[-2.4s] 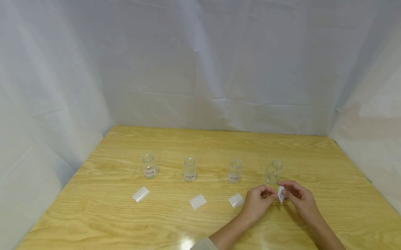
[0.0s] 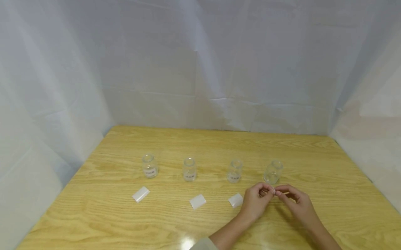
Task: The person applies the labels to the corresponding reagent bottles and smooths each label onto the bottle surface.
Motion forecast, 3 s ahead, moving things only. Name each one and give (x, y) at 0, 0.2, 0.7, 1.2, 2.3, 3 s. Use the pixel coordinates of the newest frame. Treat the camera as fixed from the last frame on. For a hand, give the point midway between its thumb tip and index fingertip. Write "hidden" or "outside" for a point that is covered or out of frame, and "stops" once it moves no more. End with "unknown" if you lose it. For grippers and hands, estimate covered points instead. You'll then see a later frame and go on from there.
white printed label: (271, 188) (271, 188) (271, 188) (273, 188) (276, 189) (286, 186)
left hand: (267, 189) (268, 189) (267, 190) (265, 189) (261, 188) (258, 187)
right hand: (268, 188) (268, 188) (269, 189) (271, 189) (276, 186) (287, 184)

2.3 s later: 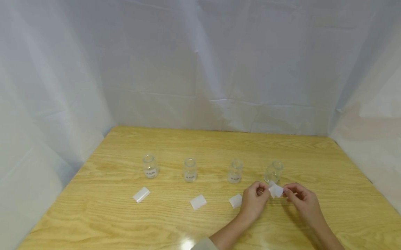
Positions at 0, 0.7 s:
white printed label: (276, 190) (286, 187)
right hand: (276, 187) (287, 184)

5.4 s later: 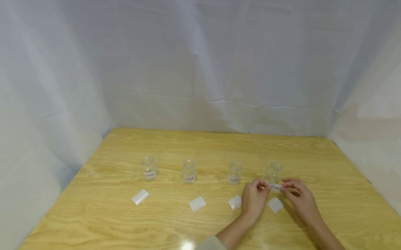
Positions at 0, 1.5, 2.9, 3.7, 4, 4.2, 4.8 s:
left hand: (262, 185) (261, 177) (260, 176) (261, 171) stops
right hand: (273, 185) (273, 180) (272, 178) stops

